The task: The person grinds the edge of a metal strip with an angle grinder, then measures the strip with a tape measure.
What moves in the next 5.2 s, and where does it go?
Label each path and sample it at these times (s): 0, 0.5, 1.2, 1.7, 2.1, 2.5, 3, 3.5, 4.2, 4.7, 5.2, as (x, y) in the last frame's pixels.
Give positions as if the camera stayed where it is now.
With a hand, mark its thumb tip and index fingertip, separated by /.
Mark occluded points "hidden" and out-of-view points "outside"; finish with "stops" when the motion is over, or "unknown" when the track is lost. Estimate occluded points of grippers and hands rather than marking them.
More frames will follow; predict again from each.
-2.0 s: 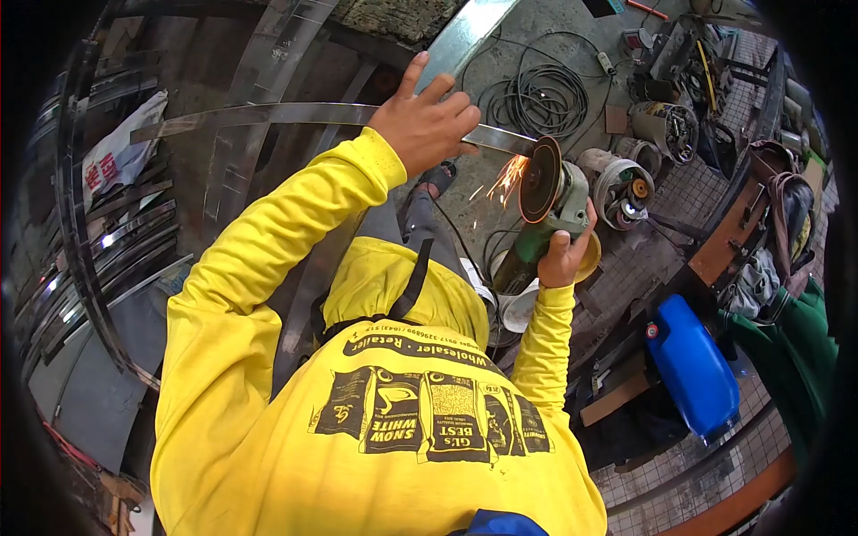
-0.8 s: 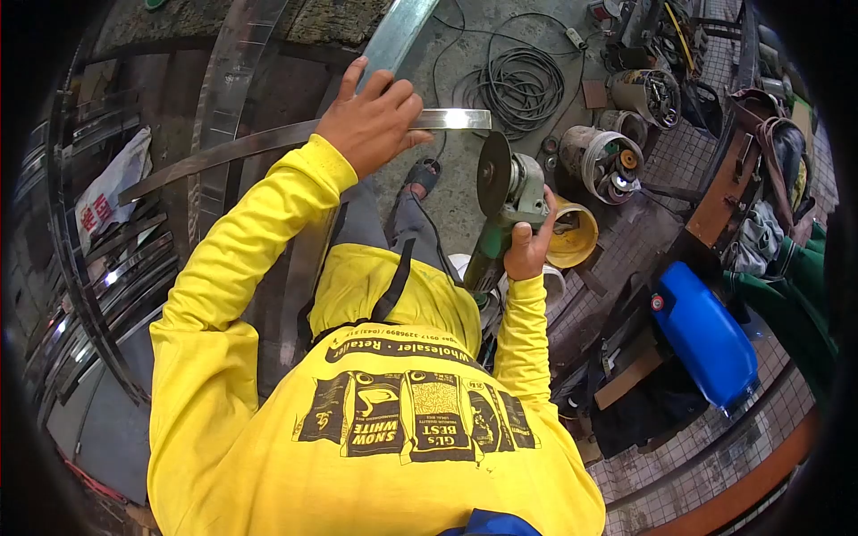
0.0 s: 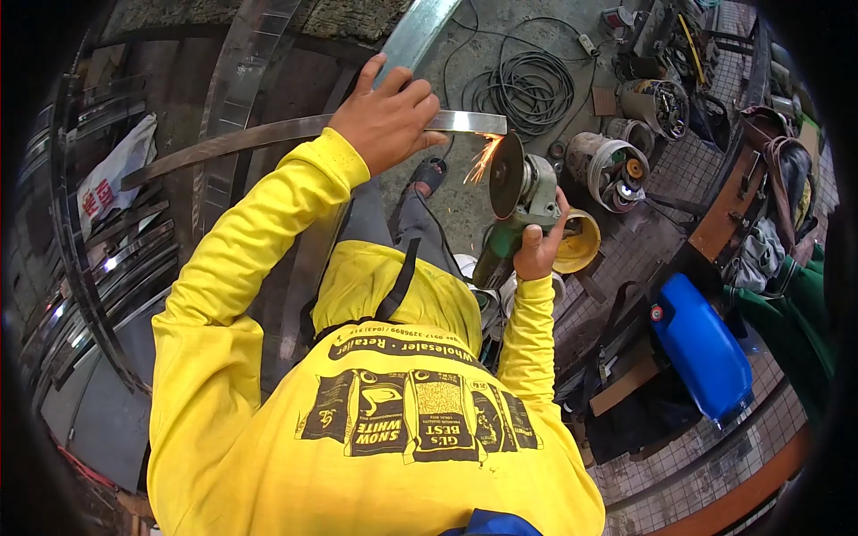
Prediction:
shiny flat metal strip: (311, 126) (309, 127) (308, 126) (304, 127) (303, 127) (304, 127) (303, 130) (300, 133) stops
green angle grinder: (516, 213) (517, 213) (519, 209) (521, 203) (522, 199) (521, 201) (521, 207) (523, 207) (523, 204) stops
right hand: (537, 234)/(550, 184) (538, 234)/(552, 184) (540, 231)/(553, 181) (544, 223)/(558, 174) (544, 218)/(555, 170) (542, 220)/(555, 174) (540, 222)/(555, 176) (542, 218)/(552, 174) (540, 214)/(556, 170) (543, 210)/(553, 171) (546, 202)/(556, 163)

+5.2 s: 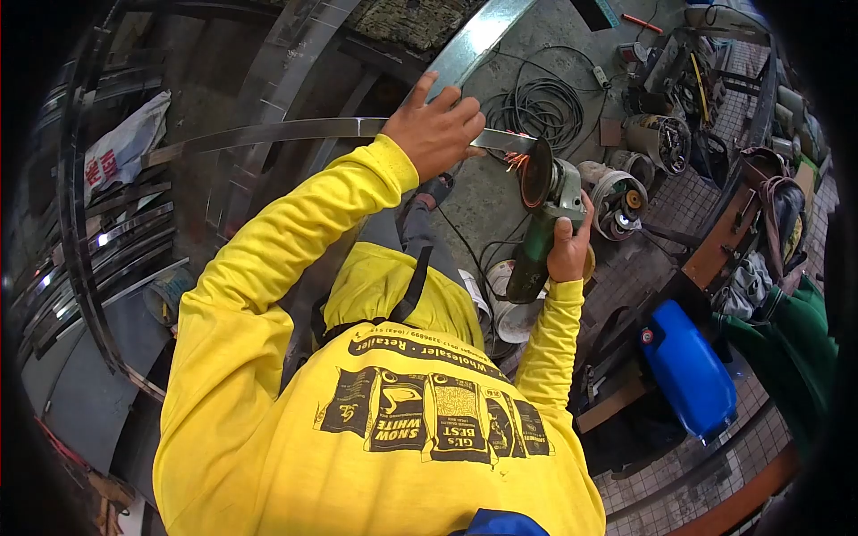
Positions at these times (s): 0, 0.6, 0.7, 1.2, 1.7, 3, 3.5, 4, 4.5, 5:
shiny flat metal strip: (339, 127) (338, 127) (339, 127) (350, 125) (360, 125) (363, 107) (355, 109) stops
green angle grinder: (547, 217) (547, 218) (547, 219) (542, 238) (550, 222) (551, 213) stops
right hand: (567, 221)/(574, 187) (568, 223)/(575, 188) (568, 224)/(576, 190) (562, 243)/(567, 211) (563, 222)/(571, 193) (569, 210)/(576, 185) (573, 207)/(576, 180) stops

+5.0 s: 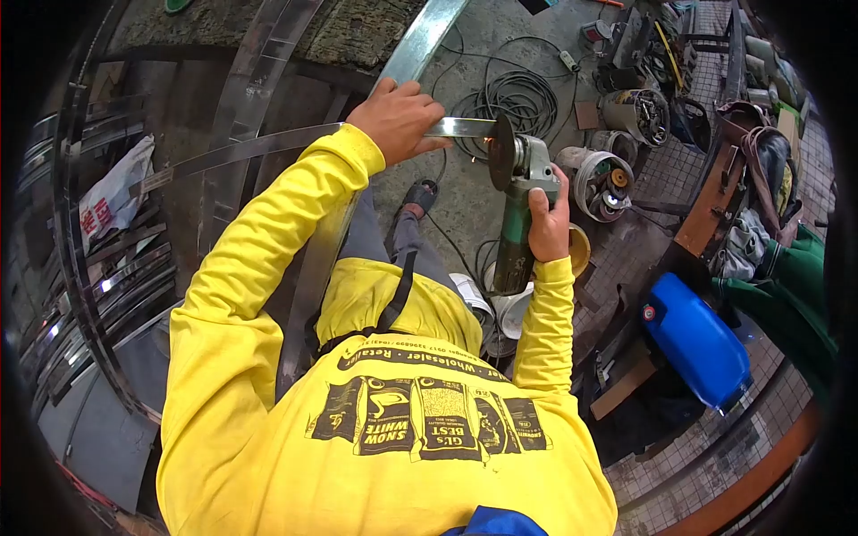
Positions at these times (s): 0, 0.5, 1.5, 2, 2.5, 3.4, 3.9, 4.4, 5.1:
shiny flat metal strip: (311, 135) (298, 137) (307, 127) (306, 129) (303, 130) (288, 128) (301, 119) stops
green angle grinder: (519, 197) (515, 217) (515, 206) (517, 202) (517, 202) (512, 224) (508, 215) (511, 208) (512, 203)
right hand: (537, 190)/(542, 166) (539, 217)/(541, 186) (535, 203)/(540, 175) (536, 201)/(542, 173) (537, 196)/(543, 170) (532, 225)/(540, 199) (525, 212)/(534, 187) (530, 203)/(538, 178) (532, 198)/(540, 171)

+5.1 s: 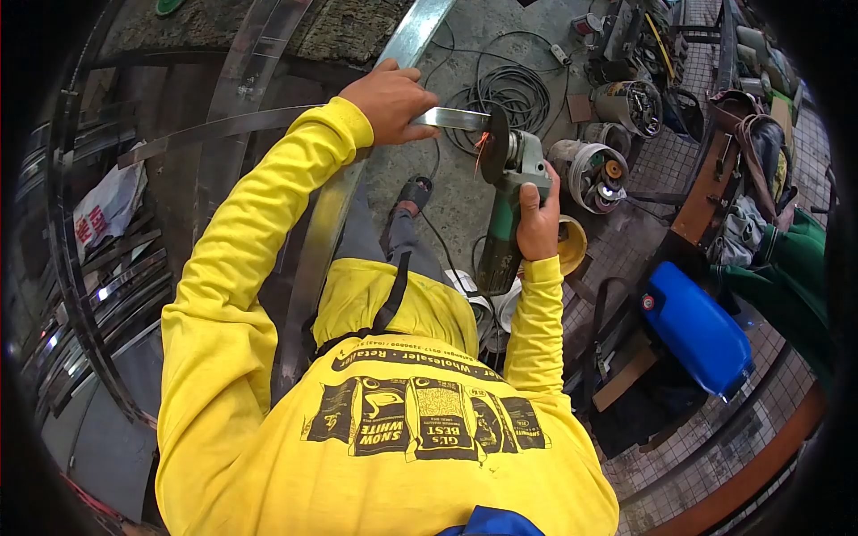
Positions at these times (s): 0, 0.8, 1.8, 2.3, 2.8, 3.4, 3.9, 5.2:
shiny flat metal strip: (291, 118) (288, 118) (286, 120) (294, 112) (291, 113) (284, 113) (236, 174) (178, 427)
green angle grinder: (508, 194) (510, 197) (518, 219) (508, 203) (512, 199) (526, 219) (552, 270) (349, 458)
left hand: (434, 135)/(425, 106) (434, 135)/(422, 108) (441, 143)/(430, 108) (432, 127)/(428, 104) (434, 132)/(424, 107) (429, 133)/(444, 87) (277, 185)/(241, 145) (173, 428)/(175, 425)
right hand: (528, 188)/(536, 161) (529, 189)/(535, 162) (541, 217)/(540, 188) (527, 196)/(535, 173) (530, 190)/(537, 167) (541, 225)/(540, 198) (560, 279)/(540, 239) (349, 470)/(325, 438)

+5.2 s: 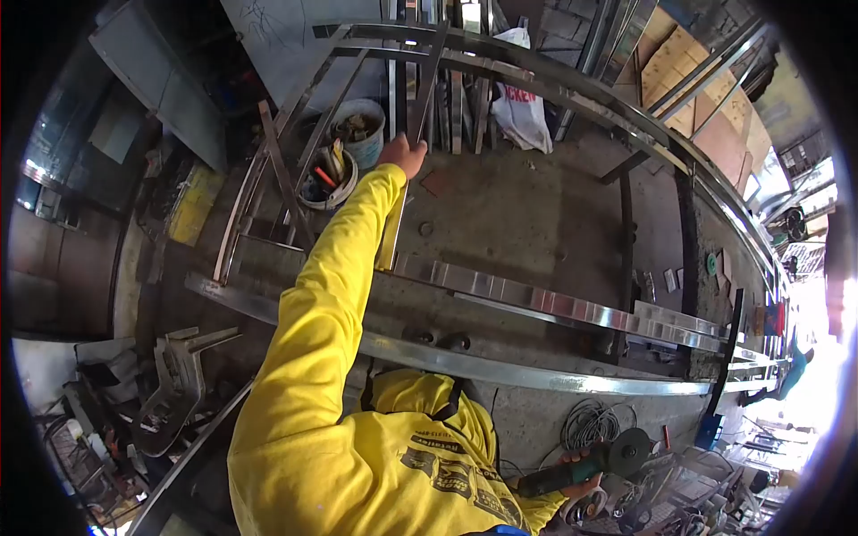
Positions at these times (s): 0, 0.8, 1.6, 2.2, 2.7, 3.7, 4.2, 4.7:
shiny flat metal strip: (409, 147) (415, 154) (406, 167) (412, 166) (411, 161) (750, 241) (668, 363) (662, 361)
green angle grinder: (590, 468) (559, 436) (550, 432) (536, 388) (544, 406) (606, 490) (608, 507) (641, 494)
left hand: (424, 142)/(402, 139) (429, 146)/(410, 145) (427, 143)/(405, 140) (432, 145)/(412, 143) (429, 144)/(409, 145) (759, 264)/(744, 238) (666, 376)/(663, 357) (658, 383)/(655, 362)
right hand: (600, 473)/(604, 440) (570, 444)/(568, 409) (561, 440)/(558, 404) (552, 393)/(547, 353) (556, 414)/(555, 372) (613, 498)/(620, 466) (610, 518)/(610, 498) (646, 507)/(642, 487)

